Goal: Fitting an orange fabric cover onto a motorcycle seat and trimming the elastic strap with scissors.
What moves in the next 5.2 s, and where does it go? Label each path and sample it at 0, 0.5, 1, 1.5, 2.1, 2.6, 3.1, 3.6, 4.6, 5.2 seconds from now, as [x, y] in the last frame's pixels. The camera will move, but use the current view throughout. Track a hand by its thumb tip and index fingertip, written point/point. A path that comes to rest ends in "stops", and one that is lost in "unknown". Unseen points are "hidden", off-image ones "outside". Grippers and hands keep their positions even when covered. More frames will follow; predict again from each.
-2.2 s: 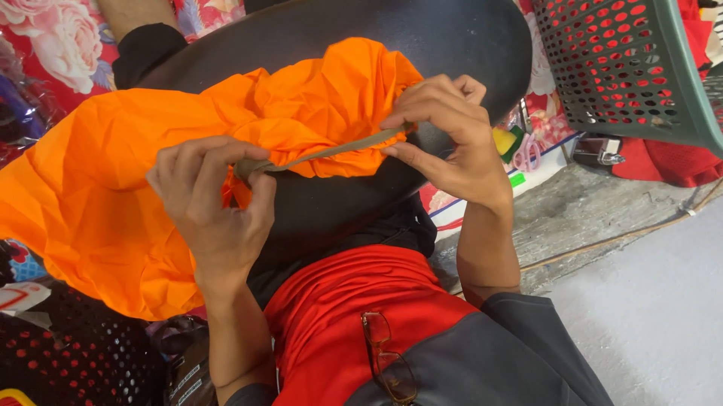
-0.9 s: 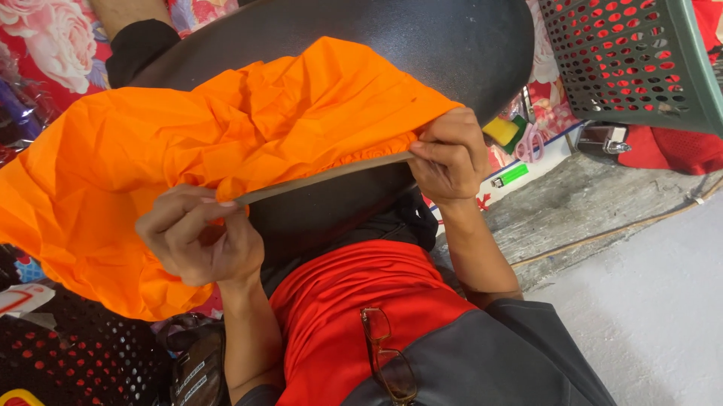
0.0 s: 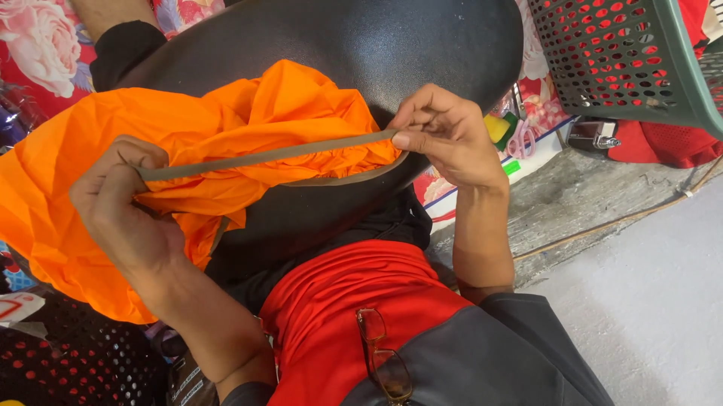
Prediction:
orange fabric cover with elastic trim: [192, 149] [189, 150] [197, 151] [190, 154] [194, 155] [191, 154] [189, 154] [191, 154] [217, 150] [210, 156]
left hand: [137, 181]/[158, 179] [151, 179]/[165, 176] [195, 167]/[209, 163] [339, 165]/[331, 145] [344, 168]/[339, 156] [339, 160]/[333, 152] [344, 158]/[335, 151] [340, 158]/[334, 147] [322, 161]/[310, 135] [322, 164]/[312, 150]
right hand: [399, 141]/[400, 123] [395, 132]/[397, 114] [334, 151]/[335, 135] [343, 164]/[342, 147] [347, 164]/[352, 149] [347, 154]/[350, 148] [346, 154]/[355, 148] [359, 150]/[366, 135] [541, 132]/[539, 122] [465, 158]/[464, 144]

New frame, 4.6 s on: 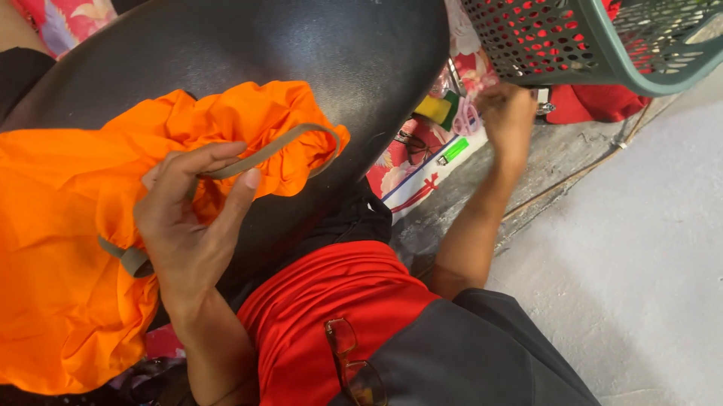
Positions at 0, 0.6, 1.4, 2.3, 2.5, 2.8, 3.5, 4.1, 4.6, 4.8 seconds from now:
orange fabric cover with elastic trim: [130, 186] [123, 195] [82, 205] [84, 208] [84, 208] [85, 207] [88, 202] stops
small black thread snips: [411, 142] [413, 131] [409, 116] [215, 222] [217, 219] [221, 215] [223, 211] [232, 204] stops
left hand: [257, 177]/[236, 153] [257, 180]/[241, 168] [252, 177]/[238, 162] [268, 184]/[252, 172] [268, 183]/[251, 169] [266, 179]/[249, 168] [266, 176]/[247, 163] stops
right hand: [484, 107]/[482, 98] [418, 143]/[415, 129] [442, 108]/[452, 71] [289, 180]/[291, 157] [287, 178]/[289, 155] [284, 176]/[287, 155] [284, 177]/[290, 156] [284, 172]/[288, 151] [288, 169]/[296, 153] [287, 172]/[295, 154]

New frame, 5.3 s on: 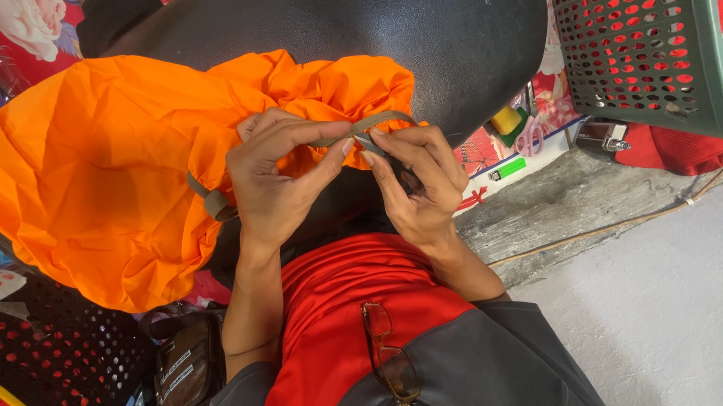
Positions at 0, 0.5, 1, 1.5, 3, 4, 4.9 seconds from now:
small black thread snips: [391, 161] [395, 158] [395, 160] [394, 160] [389, 159] [396, 159] [442, 189]
left hand: [353, 149]/[345, 131] [354, 149]/[346, 130] [355, 152]/[347, 134] [356, 152]/[348, 134] [354, 155]/[346, 132] [353, 154]/[345, 132] [373, 159]/[368, 123]
right hand: [362, 155]/[376, 134] [367, 154]/[382, 136] [369, 156]/[384, 136] [370, 153]/[384, 136] [363, 156]/[380, 134] [371, 155]/[385, 139] [397, 165]/[461, 132]

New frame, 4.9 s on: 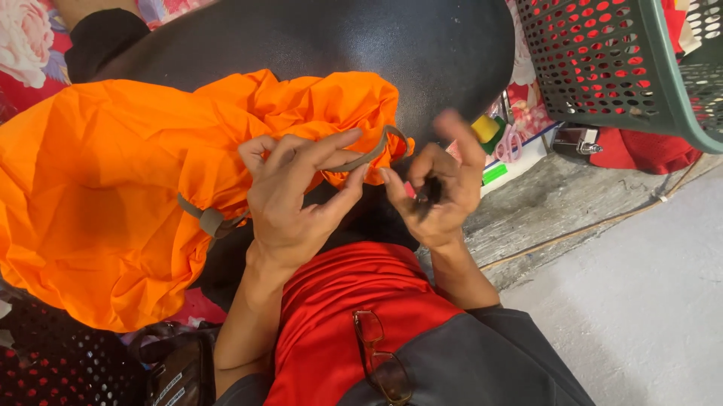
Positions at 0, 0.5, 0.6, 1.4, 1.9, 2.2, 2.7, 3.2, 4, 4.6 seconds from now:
orange fabric cover with elastic trim: [194, 155] [202, 151] [200, 148] [196, 153] [206, 149] [210, 147] [194, 148] [200, 147] [254, 163] [254, 160]
small black thread snips: [427, 192] [424, 183] [404, 177] [447, 157] [417, 212] [420, 190] [395, 184] [389, 162] [382, 174] [395, 174]
left hand: [360, 165]/[354, 130] [348, 173]/[353, 150] [337, 168]/[341, 150] [281, 170]/[266, 150] [197, 156]/[218, 174] [212, 142]/[225, 157] [321, 160]/[319, 151] [189, 176]/[179, 186] [147, 150]/[158, 163] [117, 144]/[127, 146]
right hand: [384, 170]/[442, 137] [383, 164]/[396, 126] [374, 160]/[385, 129] [404, 143]/[411, 127] [390, 161]/[394, 176] [396, 157]/[414, 156] [359, 168]/[381, 149] [354, 163]/[353, 149] [348, 185]/[352, 150] [363, 198]/[366, 184]

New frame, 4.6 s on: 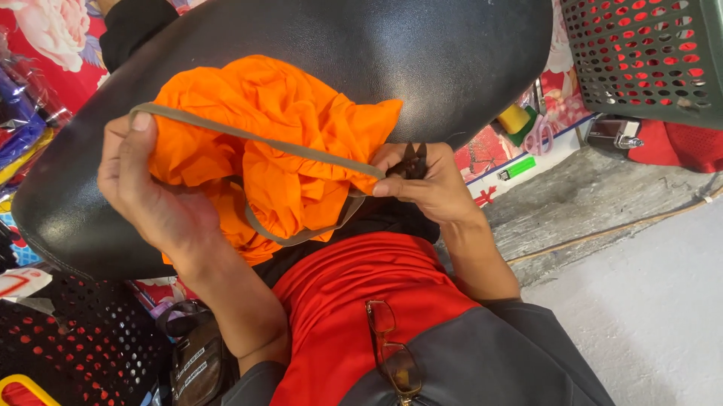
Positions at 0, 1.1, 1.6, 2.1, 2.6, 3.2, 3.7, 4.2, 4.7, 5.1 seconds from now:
orange fabric cover with elastic trim: [269, 147] [316, 104] [315, 109] [315, 112] [314, 106] [323, 108] stops
small black thread snips: [411, 165] [449, 166] [448, 171] [449, 160] [447, 157] [431, 146] [399, 171] [393, 164] [391, 160] [409, 154]
left hand: [137, 128]/[146, 130] [313, 171]/[301, 167] [305, 180]/[305, 218] outside/[453, 395] [395, 177]/[387, 147] [360, 157]/[360, 142] [350, 143]/[358, 137] stops
right hand: [377, 189]/[380, 174] [393, 150]/[403, 153] [392, 149]/[393, 151] [389, 142]/[403, 145] [395, 153]/[404, 133] [397, 159]/[417, 110] [383, 162]/[390, 140] [380, 157]/[381, 137] [380, 155]/[379, 135] [393, 151]/[394, 131]

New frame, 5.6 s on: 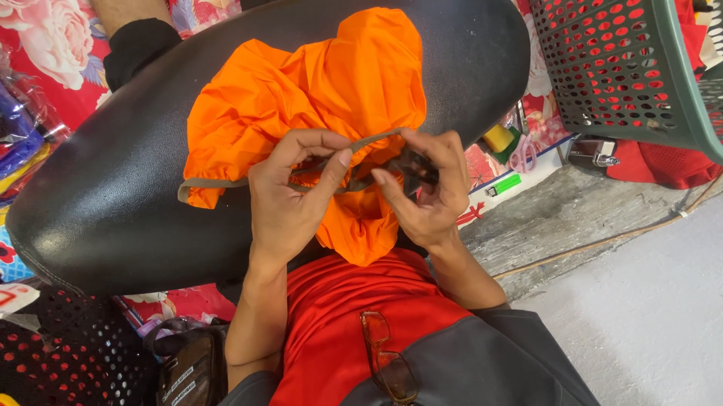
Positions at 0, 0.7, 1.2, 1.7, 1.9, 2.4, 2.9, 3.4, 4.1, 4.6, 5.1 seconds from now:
small black thread snips: [411, 168] [409, 174] [416, 166] [419, 151] [420, 150] [402, 167] [392, 158] [392, 159] [402, 165] [481, 151] [433, 175]
left hand: [345, 153]/[348, 141] [347, 168]/[355, 158] [360, 172]/[364, 161] [353, 151]/[361, 149] [358, 149]/[364, 145] [354, 143]/[357, 139] [356, 147]/[359, 142] [354, 147]/[359, 141] [346, 149]/[352, 145] [220, 306]/[218, 297] [314, 232]/[289, 205]
right hand: [374, 163]/[401, 128] [373, 168]/[374, 163] [384, 167]/[387, 164] [382, 148]/[384, 139] [387, 158]/[408, 127] [385, 155]/[390, 141] [384, 148]/[385, 141] [383, 145]/[384, 140] [383, 149]/[392, 140] [458, 141]/[480, 117] [390, 151]/[424, 130]

